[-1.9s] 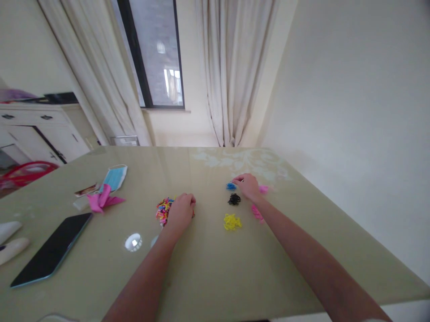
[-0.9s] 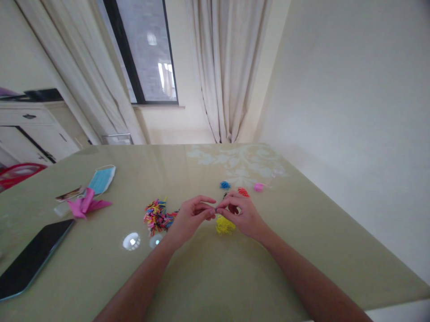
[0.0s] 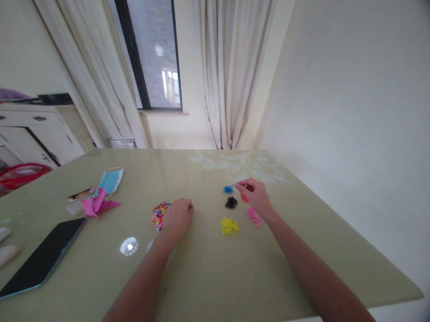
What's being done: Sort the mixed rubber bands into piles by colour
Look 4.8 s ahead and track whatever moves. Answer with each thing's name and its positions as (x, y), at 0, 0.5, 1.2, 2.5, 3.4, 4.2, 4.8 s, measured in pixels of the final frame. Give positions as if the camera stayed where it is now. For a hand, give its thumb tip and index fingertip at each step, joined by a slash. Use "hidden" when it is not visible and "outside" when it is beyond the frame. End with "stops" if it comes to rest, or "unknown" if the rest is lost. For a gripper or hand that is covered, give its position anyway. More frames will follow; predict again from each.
pink rubber band: hidden hidden (221, 208) (254, 216) hidden hidden hidden
black rubber band: hidden hidden hidden (215, 205) (225, 214) (244, 201) (230, 202)
left hand: (190, 208)/(191, 212) (201, 201)/(203, 203) (221, 208)/(221, 208) (213, 207)/(212, 205) (225, 216)/(224, 215) (196, 213)/(196, 212) (195, 208)/(198, 213)
right hand: (236, 185)/(236, 188) (231, 184)/(232, 188) (224, 208)/(222, 207) (256, 218)/(255, 219) (227, 214)/(226, 215) (245, 200)/(245, 206) (231, 201)/(231, 205)

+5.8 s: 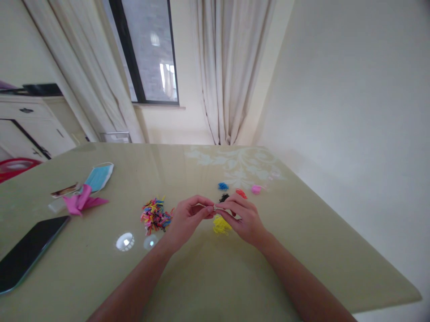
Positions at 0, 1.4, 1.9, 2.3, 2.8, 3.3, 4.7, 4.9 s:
black rubber band: (215, 207) (224, 197) hidden hidden hidden hidden hidden hidden
black rubber band: hidden hidden (189, 199) (208, 205) (229, 194) (232, 188) hidden hidden
red rubber band: hidden hidden hidden hidden hidden hidden (215, 204) (228, 196)
left hand: (216, 208)/(214, 207) (180, 210)/(180, 212) (185, 200)/(186, 204) (208, 206)/(206, 205) (207, 207)/(209, 205) (201, 204)/(203, 208) (208, 204)/(208, 202) (181, 198)/(181, 196)
right hand: (219, 211)/(214, 209) (227, 195)/(225, 197) (230, 192)/(227, 196) (215, 205)/(214, 201) (231, 193)/(230, 196) (237, 188)/(236, 190) (222, 202)/(221, 204) (235, 196)/(233, 196)

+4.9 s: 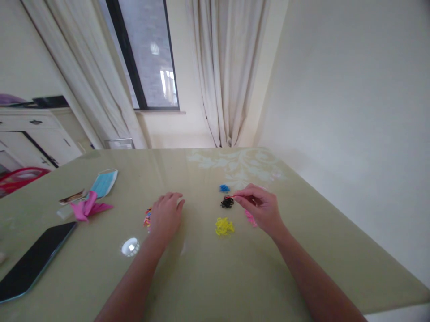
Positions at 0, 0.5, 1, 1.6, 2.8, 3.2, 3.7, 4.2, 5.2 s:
red rubber band: (229, 198) (245, 187) (244, 192) hidden hidden hidden hidden hidden hidden
yellow rubber band: hidden hidden hidden hidden hidden hidden hidden (212, 210) (243, 188)
left hand: (183, 201)/(183, 199) (174, 204)/(175, 206) (180, 204)/(183, 204) (188, 194)/(186, 193) (188, 209)/(190, 206) (187, 206)/(191, 209) (202, 201)/(205, 201) (214, 209)/(211, 206) (202, 223)/(202, 225)
right hand: (235, 198)/(234, 198) (250, 189)/(250, 188) (246, 191)/(245, 193) (234, 195)/(232, 196) (244, 193)/(240, 194) (236, 189)/(235, 192) (232, 184)/(230, 186) (212, 211)/(211, 211) (245, 190)/(245, 195)

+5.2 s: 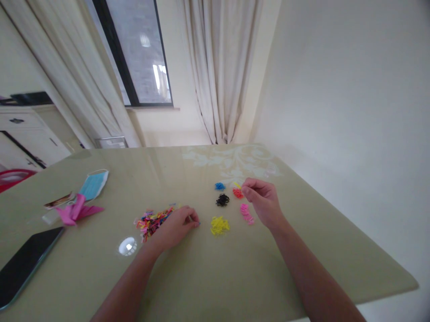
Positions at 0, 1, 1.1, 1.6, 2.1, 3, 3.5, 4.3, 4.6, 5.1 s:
blue rubber band: (199, 224) (209, 212) (209, 211) (220, 202) (233, 188) hidden hidden hidden hidden hidden
pink rubber band: hidden hidden hidden hidden hidden (195, 202) (212, 210) (250, 188) (244, 205) (249, 214)
left hand: (198, 222)/(198, 224) (211, 213)/(209, 214) (211, 213)/(210, 213) (205, 208)/(206, 206) (177, 208)/(180, 211) (193, 199)/(195, 197) (208, 209)/(206, 207) (185, 210)/(188, 211) (184, 210)/(187, 214) (191, 203)/(192, 205)
right hand: (239, 189)/(239, 193) (211, 216)/(211, 214) (212, 215)/(212, 214) (224, 201)/(224, 206) (242, 188)/(240, 192) (225, 194)/(224, 196) (214, 210)/(215, 210) (253, 186)/(252, 192) (246, 204)/(245, 206) (249, 212)/(251, 213)

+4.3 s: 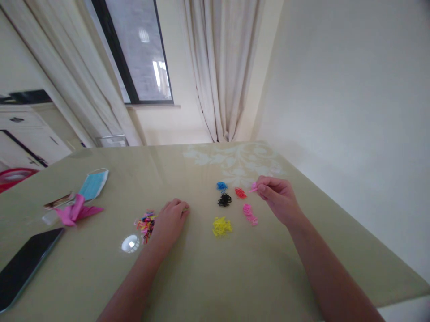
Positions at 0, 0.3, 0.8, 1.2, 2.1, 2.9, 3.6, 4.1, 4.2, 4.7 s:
pink rubber band: (254, 189) (247, 205) (252, 214) hidden hidden hidden hidden hidden hidden hidden
yellow rubber band: hidden hidden hidden (213, 212) (251, 188) (219, 225) hidden hidden hidden hidden
blue rubber band: hidden hidden hidden hidden hidden hidden (202, 207) (215, 216) (216, 214) (246, 208)
left hand: (187, 210)/(189, 210) (186, 210)/(188, 213) (193, 204)/(193, 205) (209, 209)/(210, 208) (183, 211)/(186, 213) (183, 200)/(186, 201) (200, 205)/(199, 206) (214, 215)/(213, 217) (213, 214)/(213, 218) (174, 213)/(179, 214)
right hand: (257, 186)/(256, 192) (249, 204)/(248, 206) (252, 212)/(254, 213) (216, 219)/(219, 211) (256, 189)/(253, 196) (219, 225)/(222, 226) (216, 219)/(219, 215) (218, 217)/(218, 219) (220, 214)/(220, 217) (250, 206)/(244, 214)

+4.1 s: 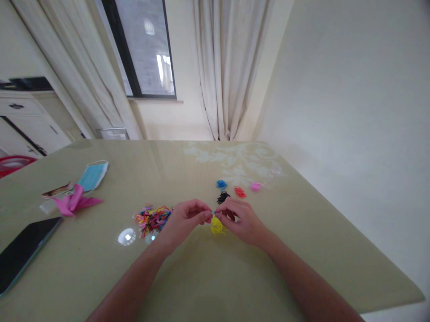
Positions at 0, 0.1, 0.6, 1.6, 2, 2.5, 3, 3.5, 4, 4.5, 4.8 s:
blue rubber band: (214, 214) (215, 212) (246, 207) (224, 184) hidden hidden hidden hidden hidden hidden hidden
yellow rubber band: hidden hidden hidden hidden (205, 204) (215, 208) (244, 186) (226, 206) (220, 222) hidden hidden
left hand: (213, 212)/(212, 215) (212, 212)/(211, 216) (173, 209)/(178, 210) (187, 199)/(189, 200) (204, 204)/(205, 203) (206, 211)/(209, 209) (177, 211)/(179, 213) (181, 205)/(183, 207) (190, 201)/(190, 200) (211, 218)/(209, 215) (211, 216)/(210, 213)
right hand: (216, 215)/(217, 217) (219, 212)/(219, 215) (251, 206)/(243, 214) (229, 186)/(227, 188) (213, 211)/(213, 200) (222, 206)/(219, 206) (248, 188)/(248, 187) (229, 205)/(231, 207) (220, 223)/(221, 222) (213, 218)/(213, 218) (218, 214)/(217, 214)

